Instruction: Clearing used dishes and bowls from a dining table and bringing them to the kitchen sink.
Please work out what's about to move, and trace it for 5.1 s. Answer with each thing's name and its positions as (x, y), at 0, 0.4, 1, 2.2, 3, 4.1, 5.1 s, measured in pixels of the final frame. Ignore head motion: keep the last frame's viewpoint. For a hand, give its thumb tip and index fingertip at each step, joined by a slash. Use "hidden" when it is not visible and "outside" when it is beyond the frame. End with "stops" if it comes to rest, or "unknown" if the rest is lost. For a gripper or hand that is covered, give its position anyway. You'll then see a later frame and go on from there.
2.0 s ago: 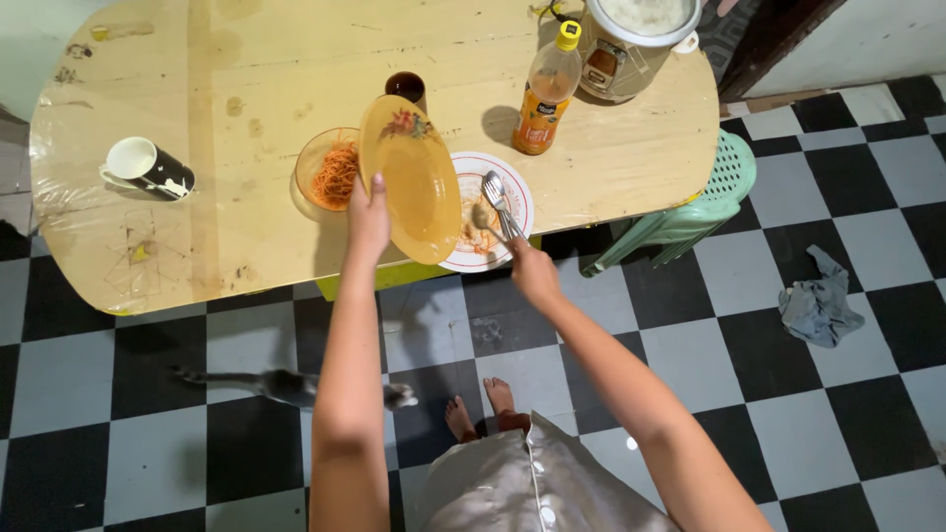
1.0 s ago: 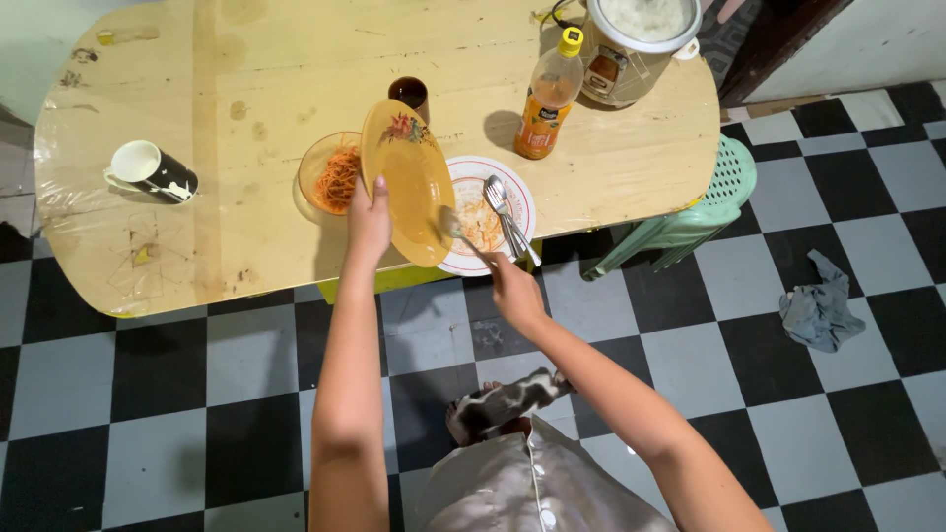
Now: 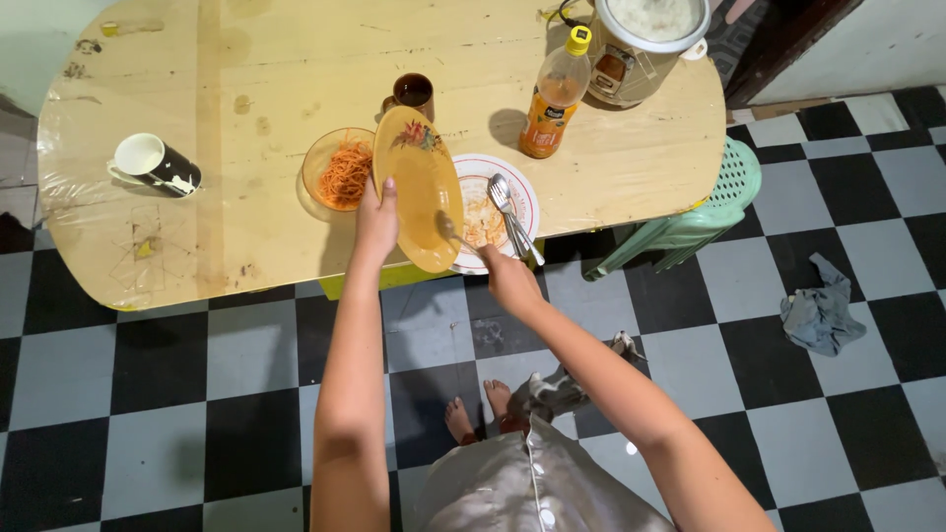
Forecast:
yellow floral plate: (418, 188) (430, 196) (422, 197) (400, 172) (387, 170) (372, 237) (342, 260)
white plate with red rim: (488, 214) (488, 214) (488, 214) (488, 214) (488, 214) (488, 214) (468, 223)
metal spoon: (458, 236) (468, 222) (483, 238) (462, 246) (473, 230) (501, 221) (495, 224)
left hand: (389, 177)/(390, 168) (403, 180)/(399, 167) (395, 177)/(394, 163) (366, 169)/(367, 157) (348, 176)/(348, 162) (320, 270)/(320, 255) (275, 299)/(286, 279)
right hand: (491, 264)/(482, 250) (498, 252)/(490, 236) (506, 268)/(499, 253) (499, 283)/(482, 261) (510, 267)/(496, 244) (511, 255)/(510, 231) (521, 240)/(522, 245)

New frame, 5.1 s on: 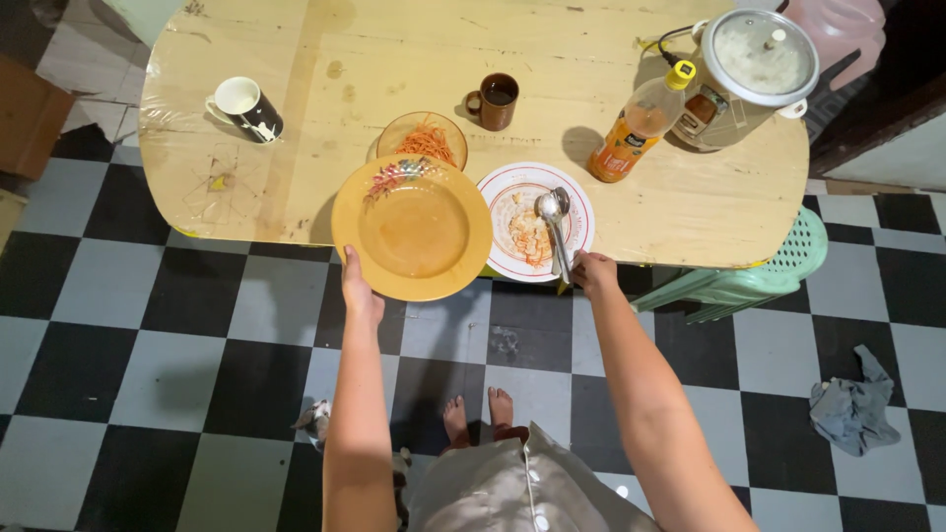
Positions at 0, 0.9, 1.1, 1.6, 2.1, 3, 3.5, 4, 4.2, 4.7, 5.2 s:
yellow floral plate: (412, 228) (417, 204) (444, 210) (449, 221) (415, 229) hidden hidden hidden hidden hidden hidden
white plate with red rim: (532, 222) (585, 217) (564, 223) (523, 240) (487, 234) (339, 264) (273, 252) (130, 227) (56, 200) outside outside
metal spoon: (554, 229) (609, 219) (587, 220) (546, 236) (515, 231) (374, 249) (304, 237) (166, 208) (96, 179) (30, 82) (2, 47)
metal fork and spoon bunch: (562, 226) (623, 221) (602, 224) (561, 241) (527, 233) (375, 251) (305, 232) (156, 194) (78, 165) (1, 62) outside
left hand: (347, 249)/(357, 234) (356, 226)/(359, 211) (394, 225)/(399, 215) (445, 242)/(452, 234) (409, 239)/(436, 232) (278, 290)/(289, 275) (212, 294)/(231, 277) (78, 293)/(100, 278) (9, 272)/(28, 252) outside outside
right hand: (577, 250)/(576, 255) (648, 244)/(644, 242) (628, 242)/(625, 241) (588, 257)/(583, 254) (554, 259)/(553, 243) (430, 258)/(425, 247) (419, 254)/(415, 270) (210, 175)/(214, 192) (131, 138)/(143, 171) (42, 20)/(32, 46) outside/(5, 10)

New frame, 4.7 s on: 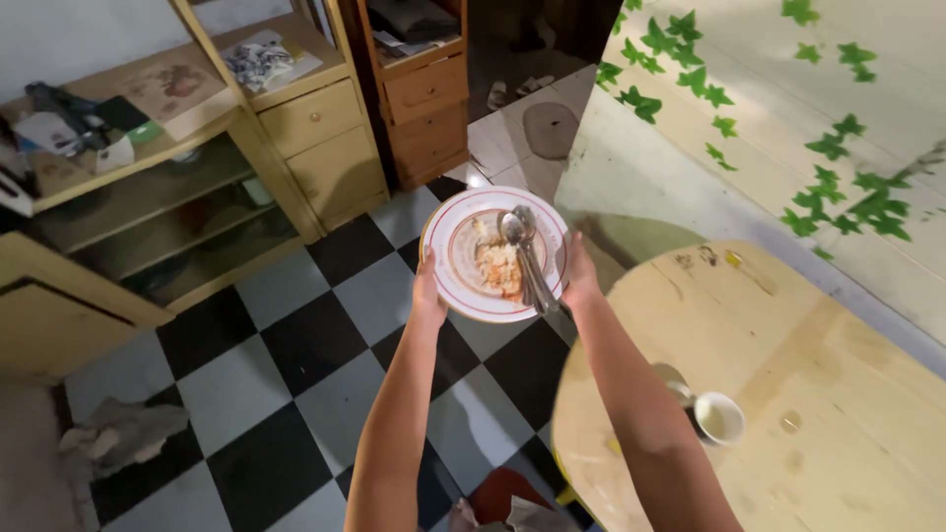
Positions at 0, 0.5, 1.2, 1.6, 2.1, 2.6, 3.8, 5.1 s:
white plate with red rim: (495, 253) (486, 182) (494, 79) (514, 12) outside outside outside outside
metal spoon: (522, 254) (507, 189) (512, 92) (530, 29) outside outside outside outside
metal fork and spoon bunch: (534, 254) (517, 190) (520, 95) (536, 30) outside outside outside outside
left hand: (428, 250)/(442, 243) (429, 169)/(440, 175) (450, 61)/(457, 72) (471, 3)/(479, 10) outside outside outside outside
right hand: (576, 234)/(547, 235) (549, 180)/(536, 180) (546, 88)/(541, 89) (563, 19)/(564, 28) outside outside outside outside

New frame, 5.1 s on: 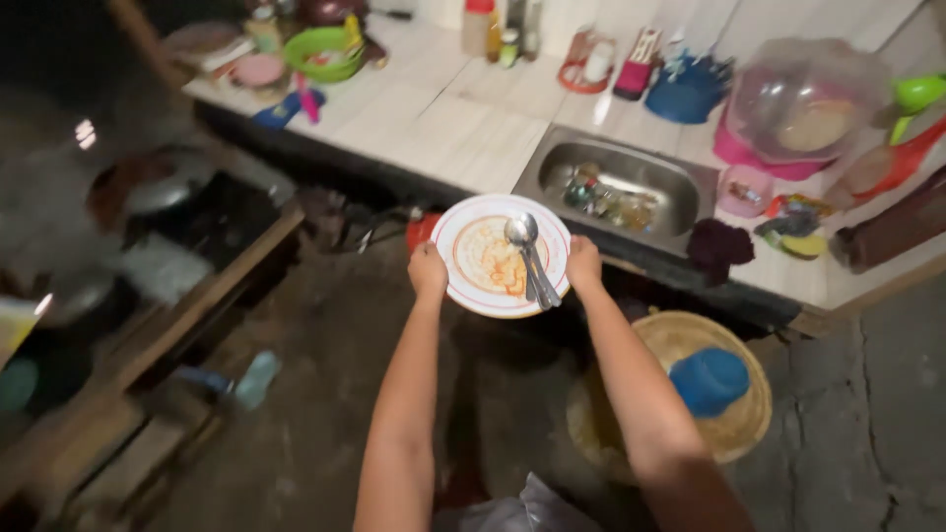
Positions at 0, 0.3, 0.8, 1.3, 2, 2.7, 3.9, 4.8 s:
white plate with red rim: (501, 256) (502, 231) (516, 223) (509, 217) (496, 223) (488, 215) hidden hidden
metal spoon: (526, 256) (525, 239) (536, 232) (526, 228) (514, 237) (501, 234) hidden hidden
metal fork and spoon bunch: (538, 257) (536, 240) (543, 232) (534, 228) (519, 236) (508, 236) hidden hidden
left hand: (428, 238)/(430, 242) (443, 212)/(445, 217) (468, 207)/(466, 206) (461, 205)/(460, 199) (452, 208)/(448, 206) (458, 195)/(450, 183) outside unknown
right hand: (574, 233)/(570, 240) (568, 229)/(568, 234) (569, 229)/(573, 232) (555, 219)/(563, 226) (540, 237)/(546, 237) (532, 226)/(544, 225) outside unknown

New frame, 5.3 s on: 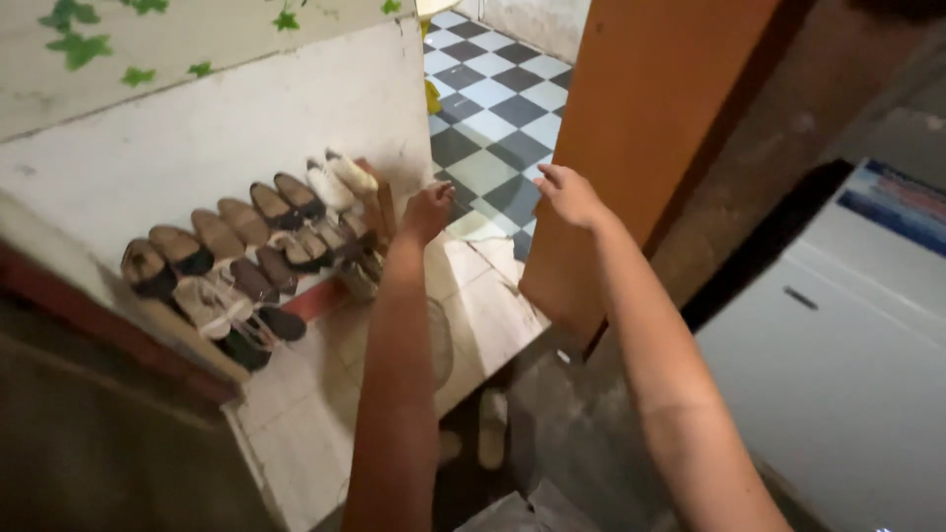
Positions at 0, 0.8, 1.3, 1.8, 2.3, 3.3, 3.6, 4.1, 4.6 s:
left hand: (450, 188)/(449, 182) (515, 88)/(505, 93) (537, 27)/(529, 29) outside outside outside outside outside outside
right hand: (535, 181)/(539, 169) (560, 75)/(562, 74) (575, 27)/(578, 28) outside outside outside outside outside outside

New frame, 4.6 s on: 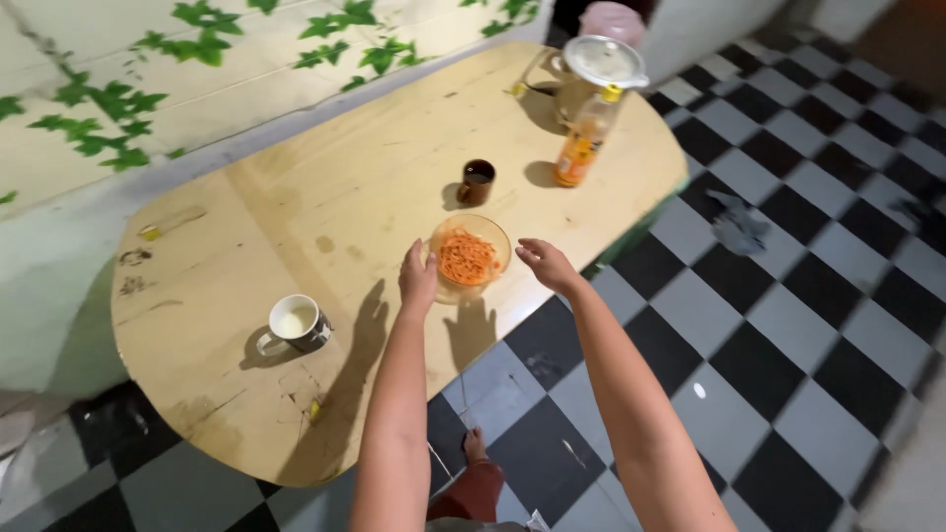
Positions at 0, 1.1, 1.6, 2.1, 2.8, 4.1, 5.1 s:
glass bowl of spaghetti: (470, 253) (423, 224) (376, 228) (226, 229) outside outside outside
left hand: (431, 253)/(418, 239) (363, 231)/(375, 219) (322, 239)/(338, 227) (149, 268)/(163, 241) outside outside outside
right hand: (517, 250)/(520, 241) (453, 176)/(427, 185) (405, 180)/(380, 186) (250, 163)/(219, 176) outside outside outside

